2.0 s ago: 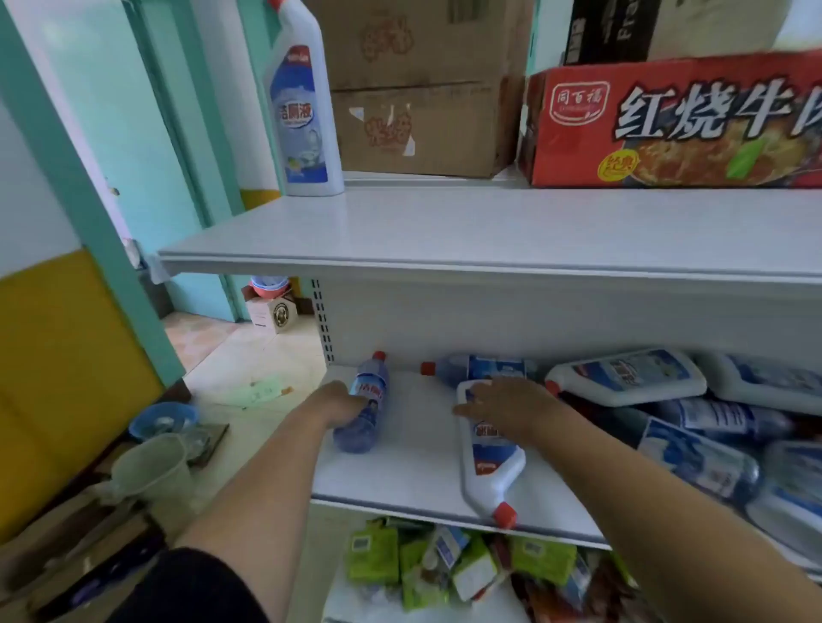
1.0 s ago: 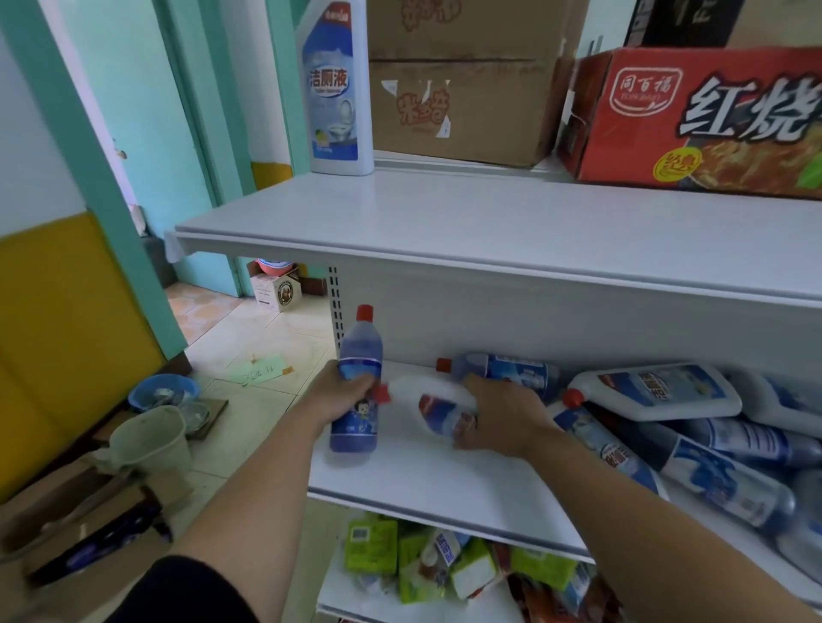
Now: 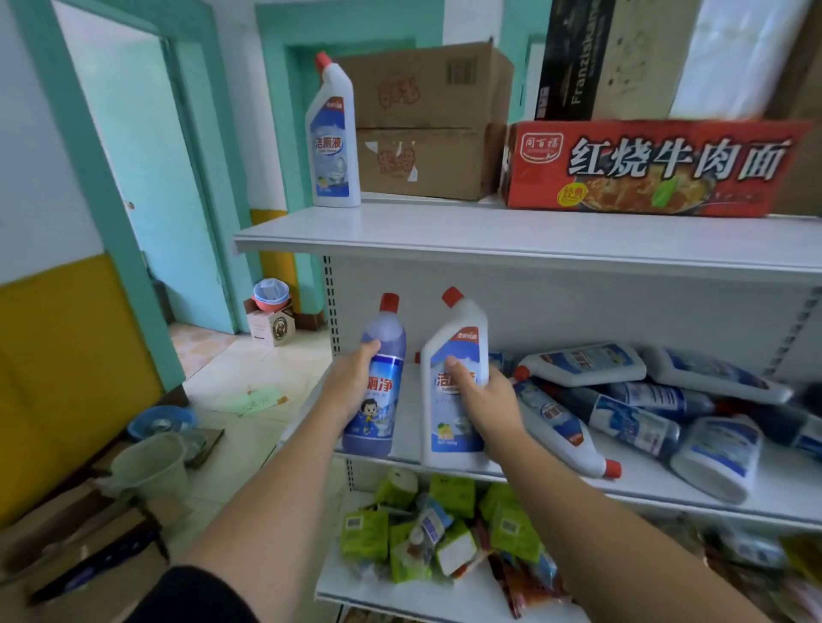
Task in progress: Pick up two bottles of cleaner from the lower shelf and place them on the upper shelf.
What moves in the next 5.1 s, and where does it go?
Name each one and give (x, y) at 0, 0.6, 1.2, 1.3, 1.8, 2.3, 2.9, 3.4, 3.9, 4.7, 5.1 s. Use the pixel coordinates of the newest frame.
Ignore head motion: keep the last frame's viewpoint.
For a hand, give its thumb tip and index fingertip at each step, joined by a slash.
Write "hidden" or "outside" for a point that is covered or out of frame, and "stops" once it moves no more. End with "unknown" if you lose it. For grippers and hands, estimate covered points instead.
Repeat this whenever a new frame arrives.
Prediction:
blue cleaner bottle with cartoon label: (378, 379) (379, 402) (314, 158) (300, 133) (301, 133) (306, 139) (307, 140) (333, 143) (538, 141) outside outside
white angled-neck cleaner bottle: (455, 383) (490, 400) (490, 102) (465, 94) (392, 122) (386, 139) (380, 138) (387, 139) (387, 139) hidden hidden
left hand: (375, 344)/(389, 372) (367, 359)/(389, 378) (320, 86)/(326, 146) (306, 54)/(313, 127) (305, 76)/(318, 121) (305, 90)/(326, 131) (313, 97)/(326, 131) (361, 111)/(348, 128) (580, 105)/(558, 123) outside outside
right hand: (447, 362)/(453, 372) (467, 374)/(471, 376) (459, 70)/(464, 89) (441, 65)/(447, 83) (378, 110)/(397, 112) (374, 130)/(389, 132) (368, 130)/(385, 133) (421, 215)/(427, 217) (624, 226)/(628, 230) outside outside

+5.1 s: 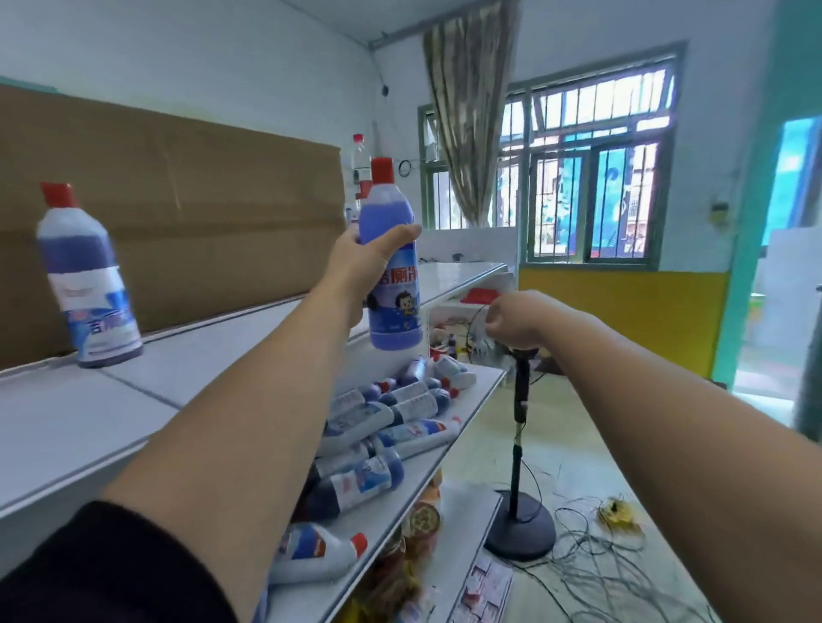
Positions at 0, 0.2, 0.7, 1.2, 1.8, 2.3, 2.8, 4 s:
blue cleaner bottle with cartoon label: (389, 257) (454, 256) (491, 230) (451, 226) (430, 231) (419, 232) (419, 232) (432, 230)
left hand: (421, 226)/(399, 234) (475, 232)/(456, 239) (498, 213)/(476, 220) (450, 215)/(435, 215) (420, 227)/(400, 216) (404, 228)/(384, 219) (402, 228)/(387, 221) (416, 291)/(402, 304)
right hand: (484, 326)/(491, 326) (519, 315)/(525, 319) (531, 274)/(530, 276) (470, 253)/(471, 257) (416, 252)/(412, 255) (413, 261)/(414, 265) (421, 265)/(420, 270) (424, 280)/(410, 280)

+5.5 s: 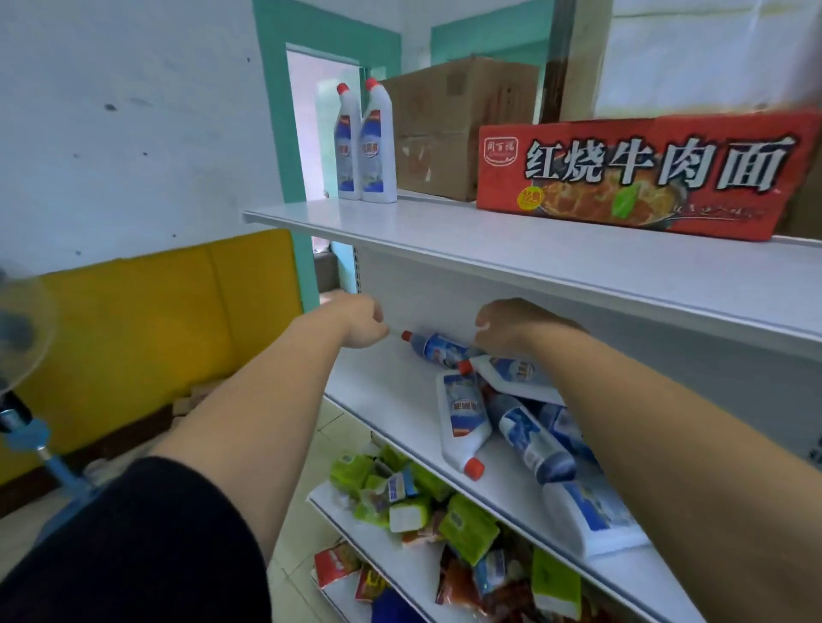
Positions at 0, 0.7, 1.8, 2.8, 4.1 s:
blue cleaner bottle with cartoon label: (439, 348) (439, 348) (409, 347) (416, 327) (357, 395)
white angled-neck cleaner bottle: (462, 417) (462, 417) (391, 408) (415, 413) (401, 431)
left hand: (388, 325)/(377, 322) (414, 338)/(416, 339) (397, 357)/(394, 349) (414, 316)/(420, 311) (387, 333)/(386, 353)
right hand: (480, 335)/(484, 331) (464, 371)/(482, 376) (426, 420)/(409, 385) (404, 400)/(453, 400) (435, 396)/(429, 401)

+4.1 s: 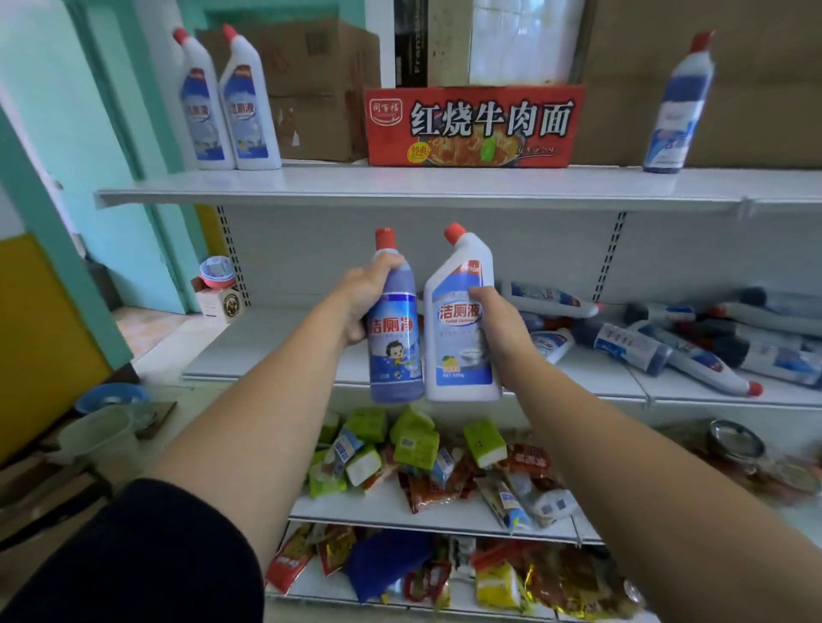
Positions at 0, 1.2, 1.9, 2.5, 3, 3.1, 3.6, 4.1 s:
blue cleaner bottle with cartoon label: (393, 321) (342, 128) (223, 109) (222, 112) (222, 113) (223, 113) (223, 112) (309, 111)
white angled-neck cleaner bottle: (460, 321) (409, 99) (248, 70) (263, 95) (255, 95) (255, 95) (251, 86) (251, 86)
left hand: (406, 263)/(407, 280) (356, 57)/(348, 76) (227, 56)/(229, 67) (229, 74)/(231, 76) (226, 75)/(229, 79) (225, 75)/(229, 78) (227, 72)/(233, 79) (311, 67)/(318, 78)
right hand: (465, 293)/(449, 305) (394, 89)/(418, 90) (264, 72)/(292, 69) (279, 103)/(298, 99) (276, 102)/(293, 100) (277, 102)/(293, 100) (309, 153)/(322, 156) (395, 172)/(411, 175)

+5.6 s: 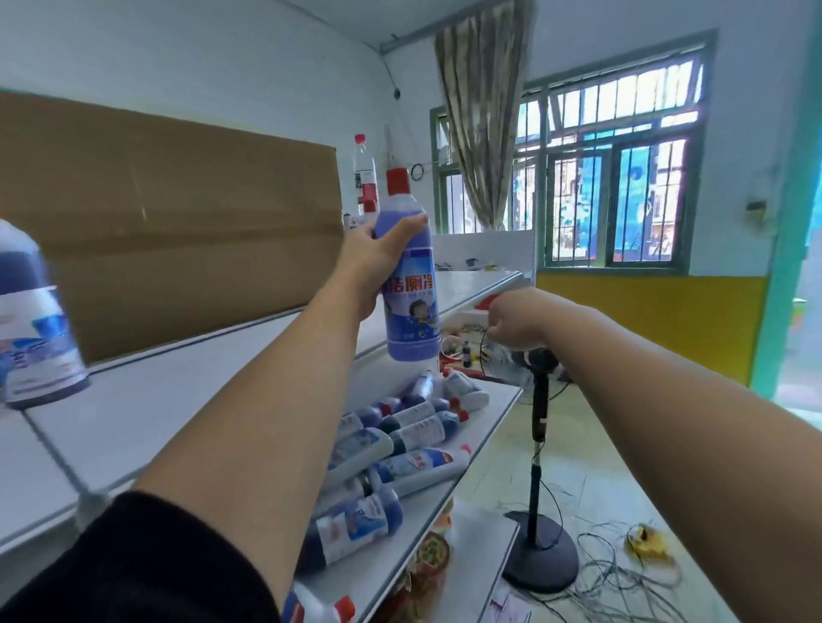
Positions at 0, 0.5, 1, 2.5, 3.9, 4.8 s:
blue cleaner bottle with cartoon label: (407, 270) (464, 244) (450, 241) (421, 242) hidden hidden
left hand: (431, 219)/(414, 231) (480, 211)/(465, 216) (464, 216)/(450, 218) (419, 238)/(409, 227) unknown
right hand: (487, 329)/(498, 333) (520, 286)/(519, 285) (485, 267)/(484, 271) (446, 268)/(440, 270) outside unknown

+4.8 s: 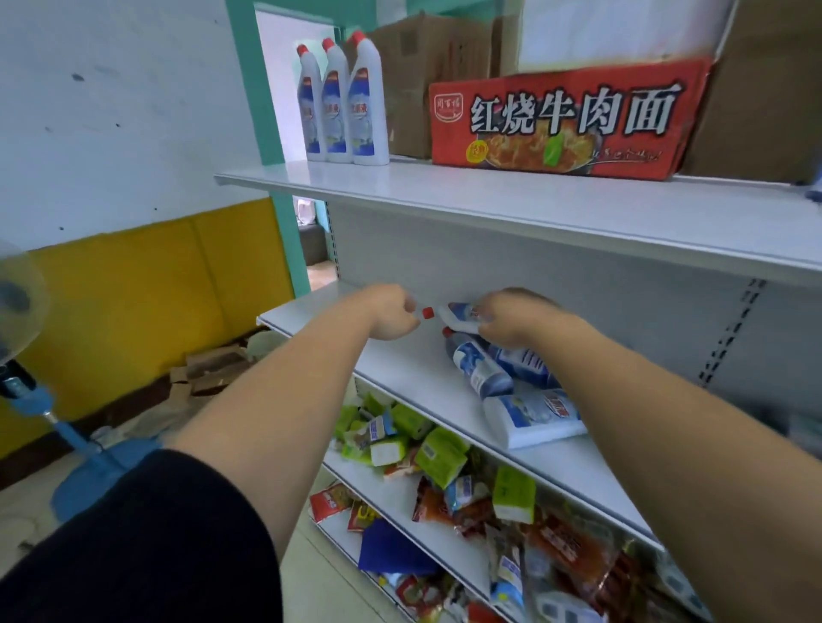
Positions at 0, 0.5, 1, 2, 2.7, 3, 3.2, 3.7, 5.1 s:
white angled-neck cleaner bottle: (462, 316) (462, 316) (483, 315) (411, 277) (381, 310) (363, 297) (356, 267) (306, 87) (269, 96)
dark blue cleaner bottle with white label: (478, 364) (478, 364) (478, 364) (471, 344) (442, 324) (422, 317) (415, 296) (398, 104) (343, 72)
left hand: (417, 315)/(404, 315) (419, 305)/(420, 300) (450, 306)/(443, 321) (391, 239)/(393, 262) (392, 270)/(393, 293) (365, 252)/(379, 275) (354, 215)/(372, 240) outside/(317, 34) (256, 49)/(270, 58)
right hand: (480, 326)/(481, 325) (458, 327)/(467, 326) (462, 363)/(493, 349) (459, 325)/(465, 344) (423, 299)/(431, 320) (414, 275)/(408, 307) (385, 262)/(396, 286) (358, 27)/(371, 89) (310, 47)/(337, 66)

